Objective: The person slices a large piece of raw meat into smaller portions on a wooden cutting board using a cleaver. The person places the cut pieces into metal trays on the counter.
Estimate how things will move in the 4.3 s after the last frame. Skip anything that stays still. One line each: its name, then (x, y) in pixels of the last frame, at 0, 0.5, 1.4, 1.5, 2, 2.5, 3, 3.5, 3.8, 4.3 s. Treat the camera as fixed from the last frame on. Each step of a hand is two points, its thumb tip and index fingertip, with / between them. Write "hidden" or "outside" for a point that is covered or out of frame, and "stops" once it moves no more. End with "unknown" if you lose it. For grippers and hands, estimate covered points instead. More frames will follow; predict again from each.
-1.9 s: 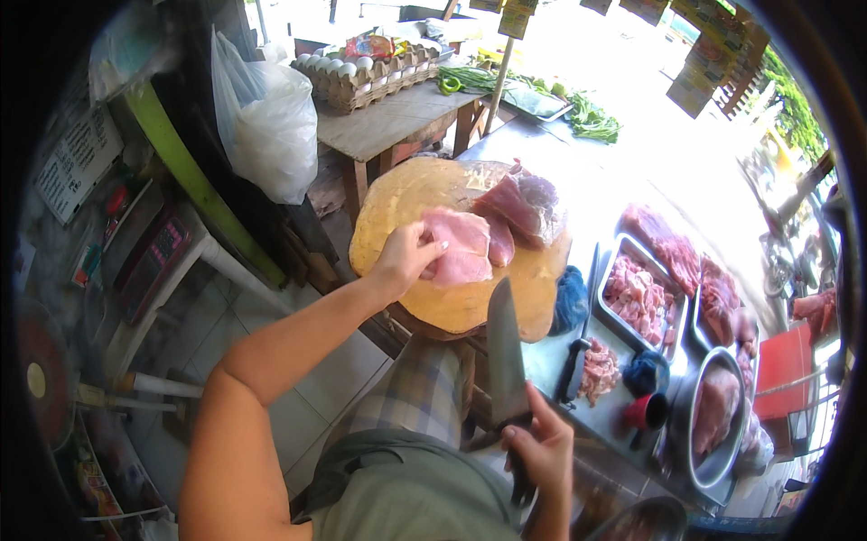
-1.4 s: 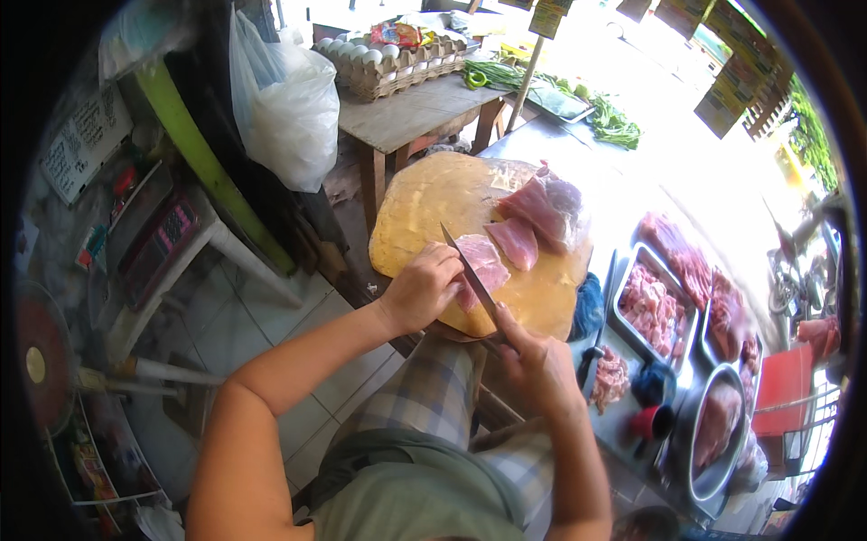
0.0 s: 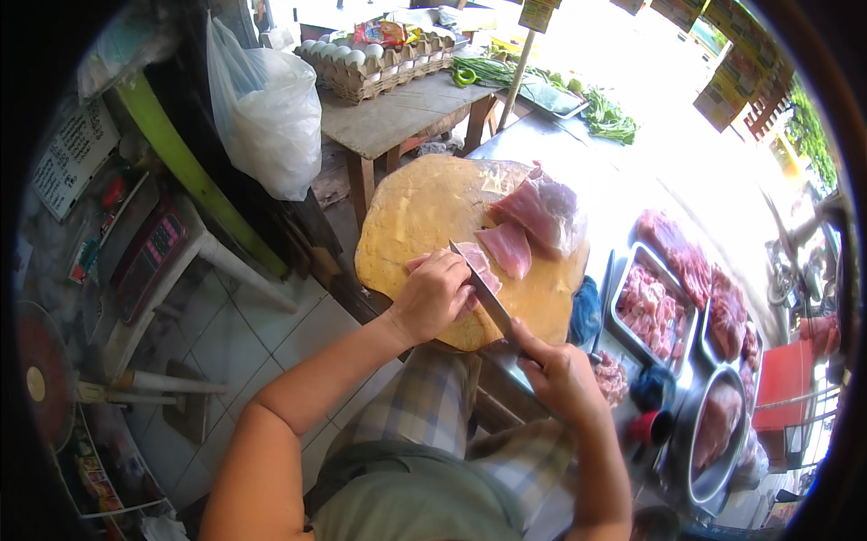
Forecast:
large black-handled knife: (499, 315) (460, 264) (491, 288) (470, 255) (526, 346) (552, 391) (571, 423) (613, 453) (603, 445) (588, 409)
flat pale pink meat slice: (463, 276) (461, 278) (462, 291) (462, 284) (460, 281) (465, 266) (483, 296) (689, 315) hidden hidden
left hand: (468, 287)/(463, 281) (454, 284)/(457, 278) (465, 277)/(463, 273) (470, 280)/(468, 274) (453, 283)/(450, 274) (452, 267)/(470, 240) (487, 298)/(490, 292) (695, 326)/(693, 313) (581, 293)/(573, 294) (513, 254)/(501, 232)
right hand: (524, 363)/(516, 319) (476, 307)/(469, 266) (519, 338)/(507, 298) (491, 297)/(481, 258) (551, 400)/(547, 357) (546, 435)/(564, 399) (556, 458)/(581, 431) (592, 478)/(621, 461) (586, 463)/(594, 456) (561, 446)/(571, 430)

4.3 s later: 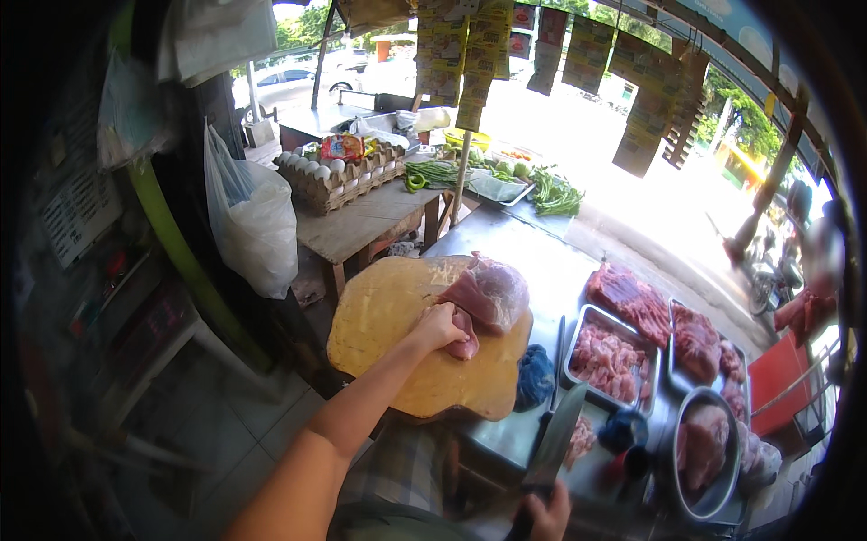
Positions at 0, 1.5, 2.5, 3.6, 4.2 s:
large black-handled knife: (549, 457) (537, 463) (478, 421) (465, 417) (457, 422)
triangular pink meat slice: (462, 337) (474, 369) stops
left hand: (465, 336)/(454, 318) (476, 345)/(473, 332) (481, 372)/(462, 329) (472, 370)/(463, 326) (473, 365)/(465, 321)
right hand: (527, 493)/(536, 479) (524, 493)/(548, 463) (475, 447)/(494, 415) (465, 431)/(475, 402) (456, 437)/(468, 406)

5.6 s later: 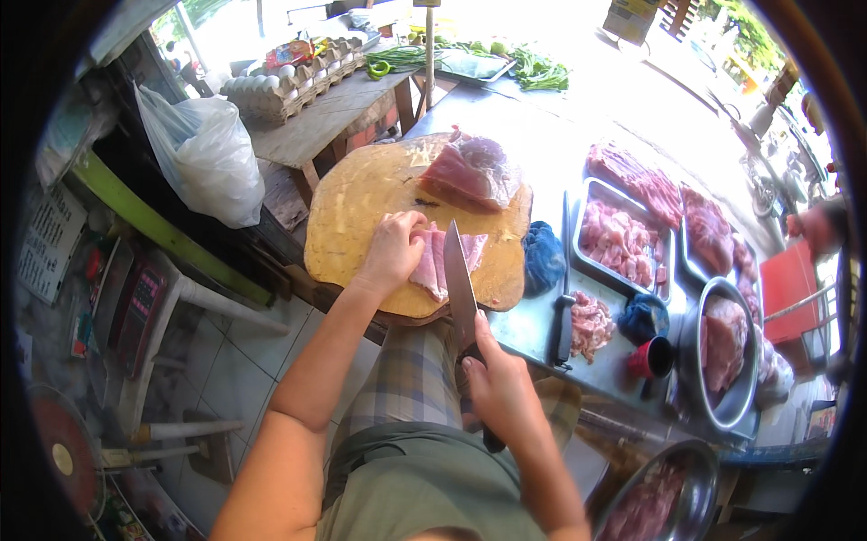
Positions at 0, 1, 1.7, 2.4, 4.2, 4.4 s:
large black-handled knife: (465, 319) (508, 305) (504, 328) (478, 321) (435, 306) (436, 323)
triangular pink meat slice: (442, 261) (446, 259) (424, 249) (429, 244) hidden (427, 245)
left hand: (415, 233)/(419, 220) (427, 246)/(416, 236) (403, 260)/(402, 257) (428, 267)/(389, 226) unknown
right hand: (468, 366)/(482, 317) (514, 344)/(525, 296) (510, 373)/(520, 320) (502, 352)/(490, 307) (450, 326)/(449, 290) (452, 349)/(448, 313)

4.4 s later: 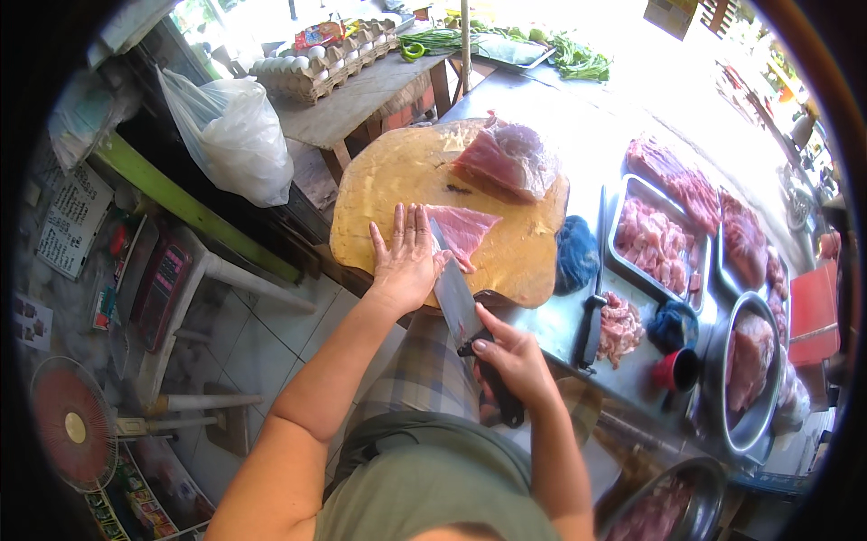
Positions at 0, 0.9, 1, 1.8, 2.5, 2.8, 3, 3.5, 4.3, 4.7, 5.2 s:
large black-handled knife: (461, 315) (454, 359) (452, 381) (459, 318) (431, 278) (432, 289) (449, 318) (458, 287) (493, 286) (463, 255) (484, 277)
small bunch of meat trimmings: hidden hidden hidden hidden hidden (396, 255) (386, 252) (380, 250) (380, 250) (380, 250) (413, 264)
left hand: (446, 253)/(417, 207) (436, 254)/(419, 208) (422, 250)/(411, 209) (412, 247)/(411, 235) (407, 249)/(404, 245) (387, 240)/(382, 238) (374, 238)/(372, 230) (431, 264)/(427, 261) (451, 257)/(450, 251) (450, 258)/(447, 254) (418, 266)/(413, 251)
right hand: (475, 344)/(475, 305) (468, 392)/(470, 348) (471, 416)/(469, 371) (462, 357)/(472, 302) (445, 325)/(443, 277) (447, 351)/(445, 303) (473, 378)/(466, 325) (485, 343)/(471, 295) (531, 342)/(515, 296) (503, 309)/(486, 273) (523, 325)/(501, 283)

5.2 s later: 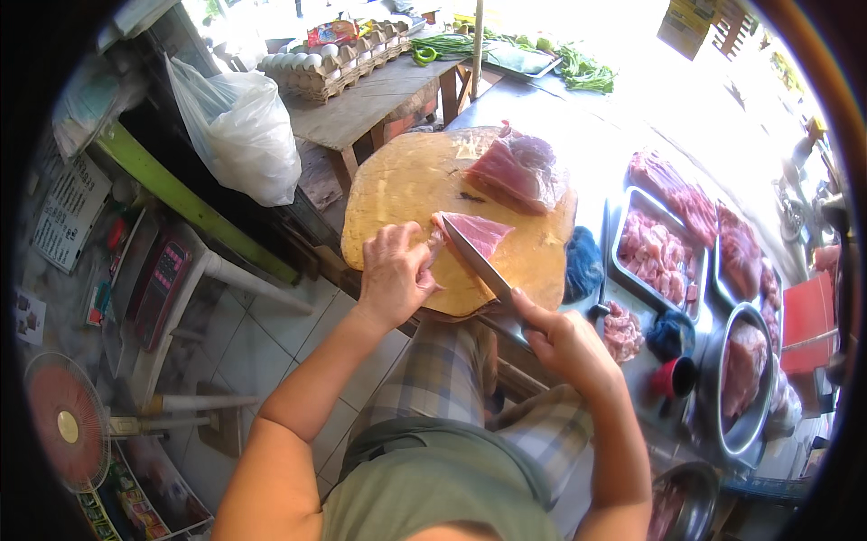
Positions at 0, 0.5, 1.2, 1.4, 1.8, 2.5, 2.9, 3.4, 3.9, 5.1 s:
large black-handled knife: (497, 285) (438, 228) (604, 391) (606, 395) (585, 373) (566, 366) (557, 341) (522, 272) (488, 218) (528, 258)
triangular pink meat slice: (475, 233) (475, 233) (475, 233) (475, 233) (481, 242) (497, 197) (493, 224) (493, 223) (500, 215) (503, 218)
small bunch of meat trimmings: (424, 270) (525, 256) (678, 237) hidden hidden hidden hidden hidden hidden hidden
left hand: (430, 272)/(425, 257) (425, 268)/(428, 245) (680, 216)/(667, 186) (627, 247)/(623, 250) (475, 237)/(483, 212) (474, 193)/(478, 197) (479, 236)/(475, 212) (475, 239)/(468, 221) (481, 234)/(478, 222) (494, 233)/(489, 219)
right hand: (535, 333)/(514, 292) (457, 256)/(446, 226) (594, 426)/(615, 390) (596, 429)/(618, 395) (579, 409)/(598, 372) (563, 409)/(582, 366) (557, 378)/(576, 335) (538, 315)/(536, 270) (510, 257)/(499, 223) (550, 302)/(541, 263)

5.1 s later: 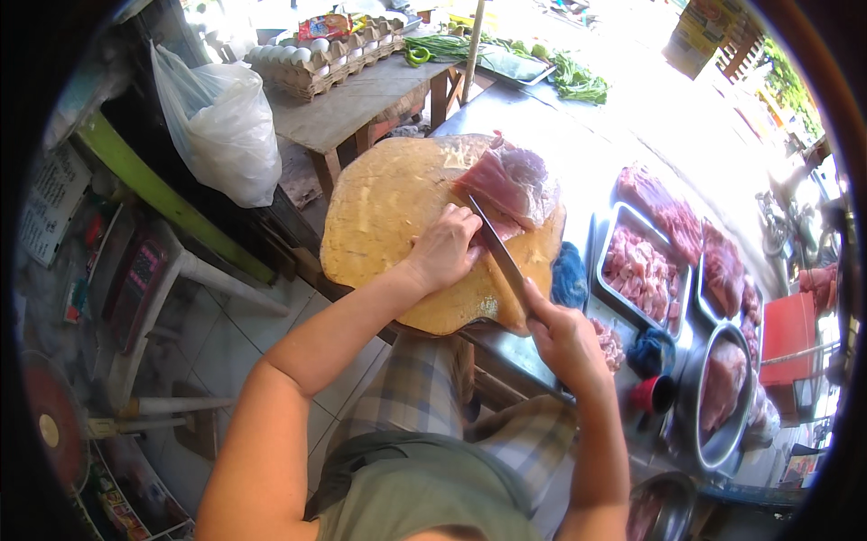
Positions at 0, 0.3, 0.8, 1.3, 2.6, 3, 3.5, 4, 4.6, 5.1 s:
large black-handled knife: (513, 276) (485, 225) (553, 345) (529, 314) (559, 365) (576, 393) (600, 418) (600, 403) (571, 381) (559, 384)
triangular pink meat slice: (490, 235) (498, 232) (505, 234) (480, 255) (521, 246) (526, 235) hidden hidden hidden hidden
large chunk of raw meat: (511, 181) (511, 181) (511, 181) (511, 181) (511, 181) (511, 181) (511, 181) (509, 185) (516, 193) (501, 231)
left hand: (479, 247)/(475, 233) (478, 245)/(475, 237) (494, 237)/(493, 226) (475, 255)/(474, 243) (507, 250)/(520, 231) (511, 235)/(516, 227) (692, 247)/(681, 229) (539, 166)/(530, 146) (554, 181)/(540, 156) (523, 254)/(525, 249)
right hand: (534, 322)/(527, 281) (503, 262)/(496, 224) (564, 390)/(569, 345) (544, 359)/(545, 315) (554, 413)/(573, 374) (563, 429)/(587, 398) (586, 451)/(612, 427) (585, 436)/(612, 407) (560, 422)/(587, 386) (551, 418)/(569, 392)

